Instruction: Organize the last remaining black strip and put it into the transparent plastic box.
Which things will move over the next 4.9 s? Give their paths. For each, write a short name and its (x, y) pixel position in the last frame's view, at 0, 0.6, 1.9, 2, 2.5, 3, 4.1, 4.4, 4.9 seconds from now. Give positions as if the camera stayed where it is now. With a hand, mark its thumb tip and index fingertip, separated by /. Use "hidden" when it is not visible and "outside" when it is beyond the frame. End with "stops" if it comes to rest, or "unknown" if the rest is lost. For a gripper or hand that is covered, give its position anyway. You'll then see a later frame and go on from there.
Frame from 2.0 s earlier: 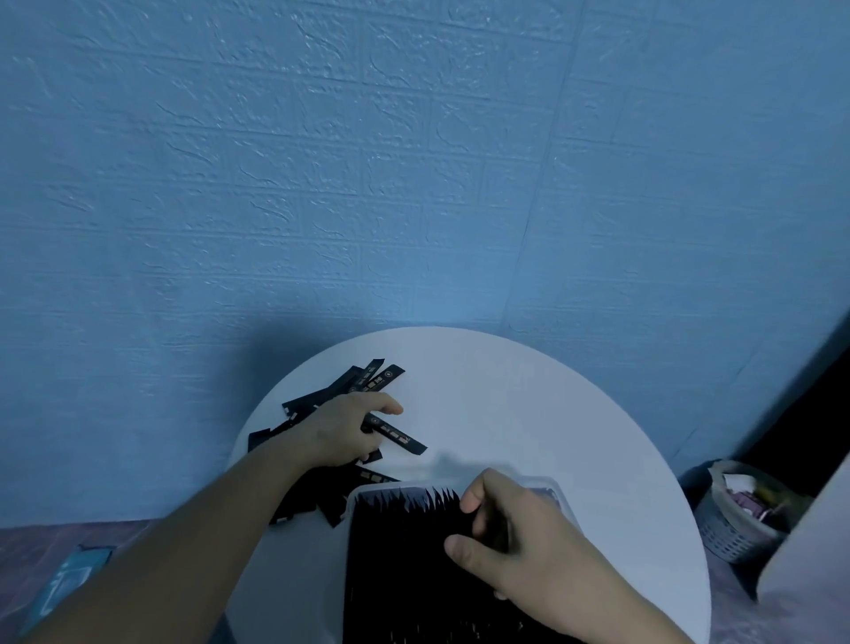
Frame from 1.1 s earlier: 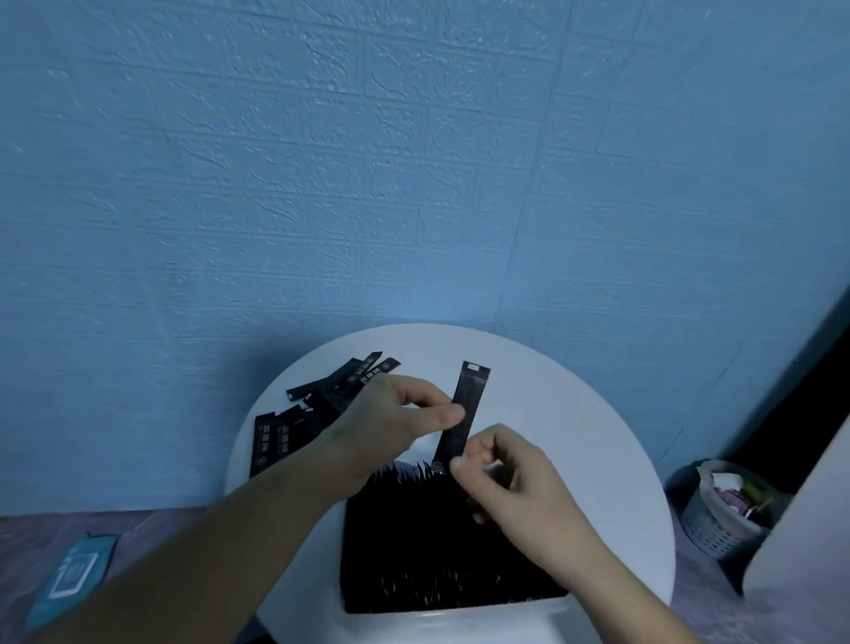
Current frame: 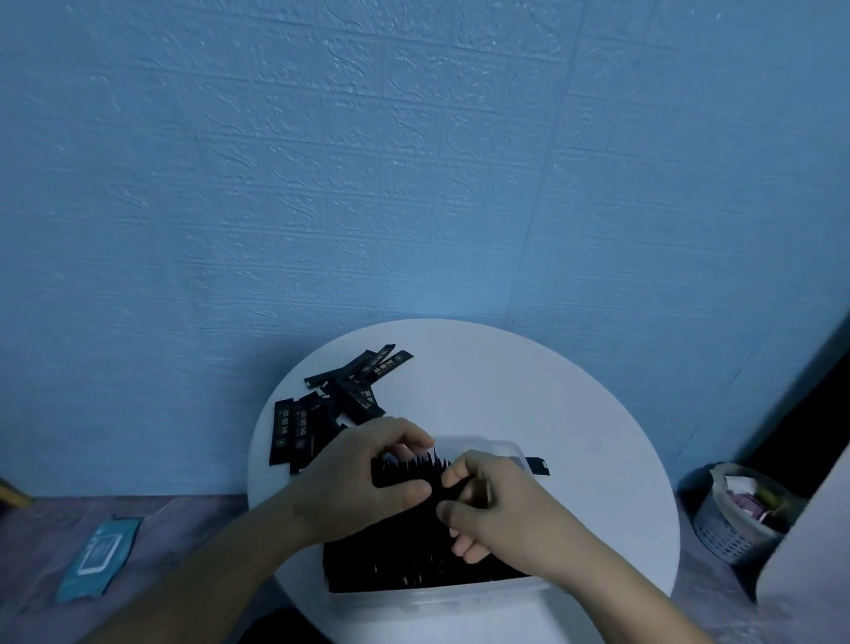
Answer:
transparent plastic box of black strips: (436, 534) (436, 534) (436, 534) (436, 534) (436, 534) (436, 534) (449, 518) (448, 518) (430, 522)
small bunch of black strip packets: (353, 398) (353, 398) hidden hidden hidden hidden (476, 470) (472, 475) hidden
left hand: (425, 487)/(431, 445) (441, 541)/(460, 470) unknown

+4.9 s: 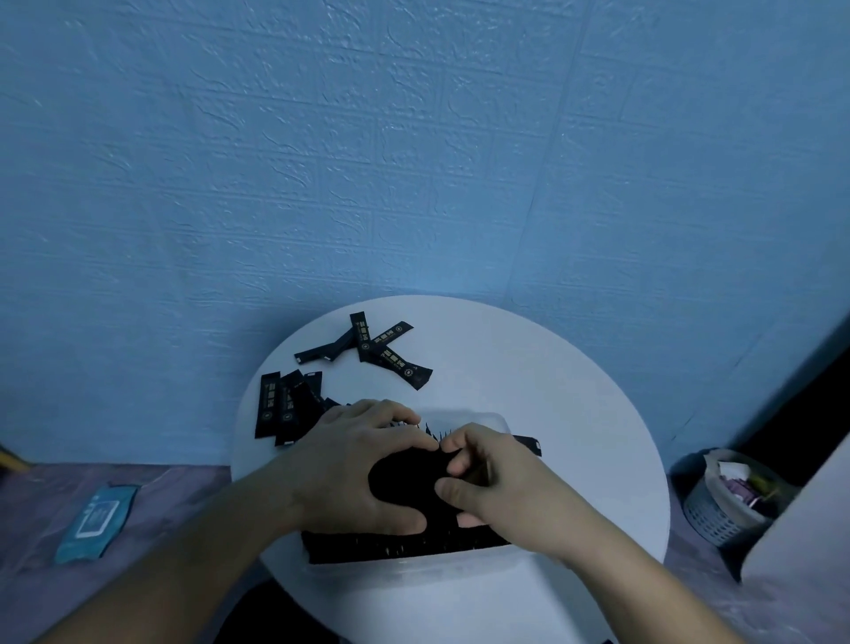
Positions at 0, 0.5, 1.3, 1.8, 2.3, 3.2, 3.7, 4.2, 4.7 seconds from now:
transparent plastic box of black strips: (414, 499) (363, 538) (347, 543) (345, 533) (360, 532) (370, 534) stops
black strip packet: (523, 445) (523, 445) (523, 445) (523, 445) (523, 445) (523, 445) (509, 441) (496, 437) (467, 472)
left hand: (425, 521)/(441, 440) (377, 574)/(401, 468) (366, 565)/(381, 467) (361, 554)/(380, 471) (380, 550)/(407, 463) (375, 486)/(413, 453) (374, 488)/(416, 478) (381, 499)/(416, 479) (378, 499)/(414, 489)
right hand: (436, 485)/(437, 458) (390, 531)/(389, 495) (373, 512)/(392, 505) (367, 578)/(381, 510) (412, 575)/(408, 528) (410, 543)/(409, 511) (444, 504)/(439, 497) (505, 444)/(496, 442) (478, 463)/(472, 469)

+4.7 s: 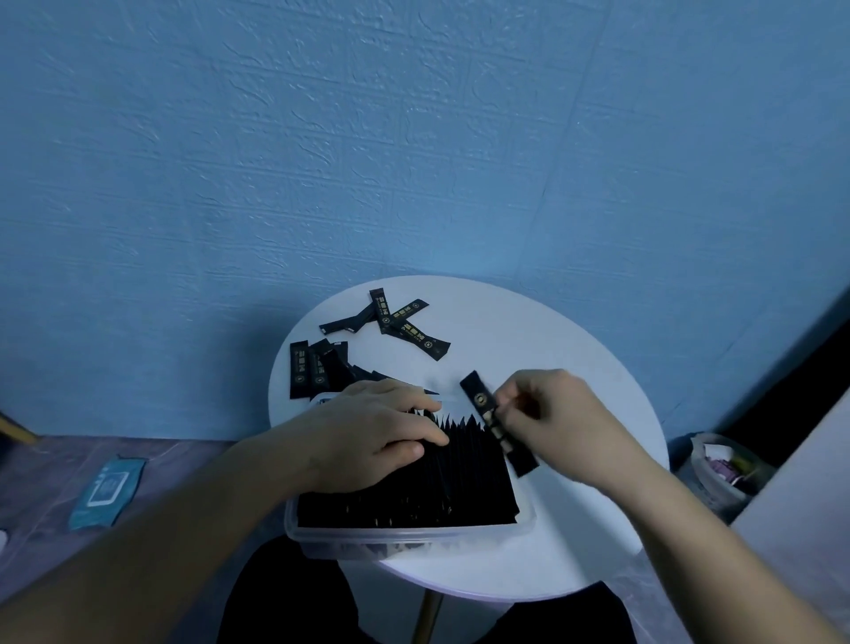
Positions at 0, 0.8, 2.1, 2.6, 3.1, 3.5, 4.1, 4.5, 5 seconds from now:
black strip packet: (498, 422) (450, 438) hidden hidden hidden hidden hidden hidden hidden
bunch of black strip packets: (421, 340) (421, 340) (415, 336) (429, 351) (425, 377) (427, 381) (433, 367) (506, 335) (494, 415)
left hand: (420, 444)/(448, 439) (417, 472)/(438, 403) (420, 445)/(447, 424) unknown
right hand: (507, 415)/(503, 419) (442, 444)/(450, 432) (442, 349)/(441, 342) (444, 359)/(446, 360) (424, 401)/(418, 391) (448, 395)/(444, 388) (433, 396)/(444, 389) (490, 339)/(492, 338) (493, 441)/(486, 414)

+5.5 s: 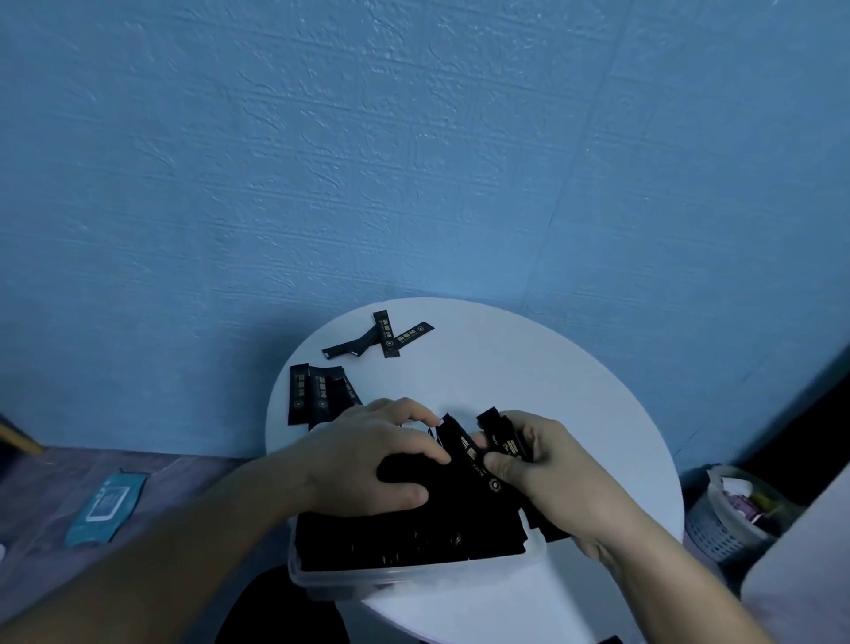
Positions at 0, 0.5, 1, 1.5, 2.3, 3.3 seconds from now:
bunch of black strip packets: (491, 458) (468, 483) (474, 479) (465, 476) (462, 464) (462, 461)
right hand: (495, 461)/(477, 453) (488, 494)/(478, 449) (502, 482)/(491, 467) (467, 479)/(478, 472) (472, 490)/(484, 457) (458, 485)/(477, 479)

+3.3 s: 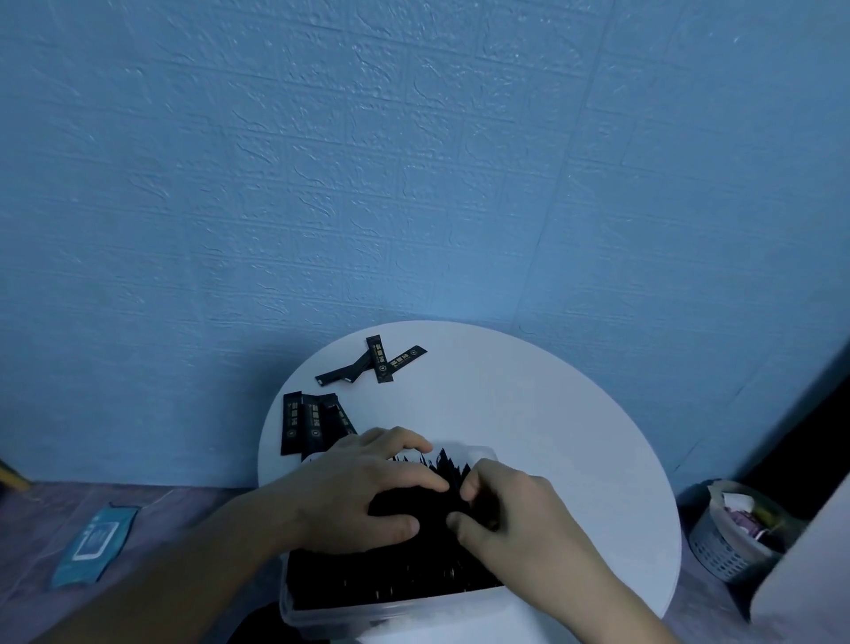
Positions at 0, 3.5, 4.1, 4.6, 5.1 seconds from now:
pile of black strip packets: (315, 422) (460, 465) (537, 486) (525, 465) (525, 465)
few black strip packets: hidden hidden (565, 526) (557, 510) (540, 472)
right hand: (451, 515)/(469, 507) (438, 414)/(412, 432) (518, 437)/(487, 452) (530, 476)/(543, 474) (554, 480)/(552, 480)

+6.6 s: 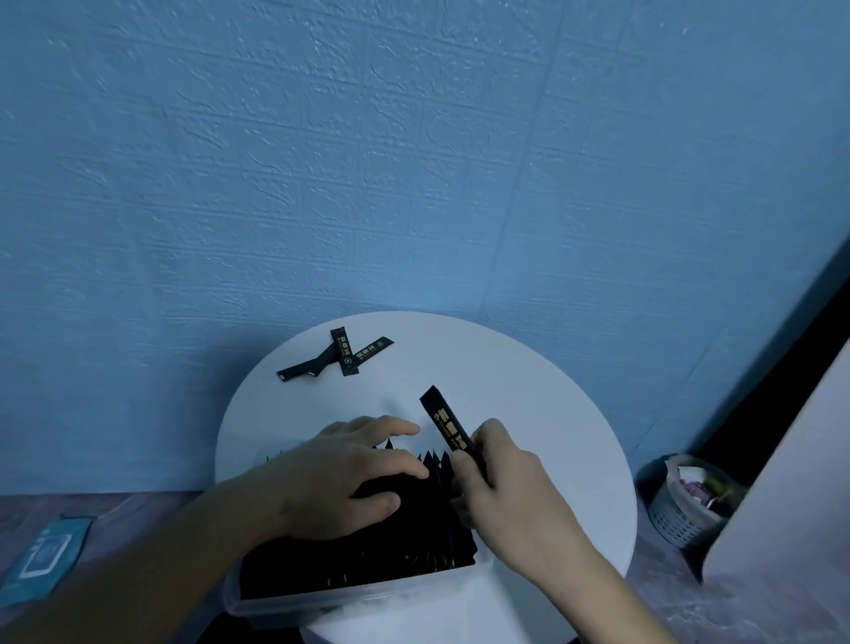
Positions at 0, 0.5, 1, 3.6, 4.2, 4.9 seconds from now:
pile of black strip packets: (482, 452) (482, 452) (482, 452) (505, 465) (497, 457) (487, 447)
few black strip packets: (452, 432) (436, 436) (450, 473) hidden hidden hidden
right hand: (454, 446)/(469, 462) (440, 454)/(448, 470) (461, 498)/(476, 496) (504, 462)/(530, 470) (448, 481)/(467, 482) (432, 501)/(446, 496)

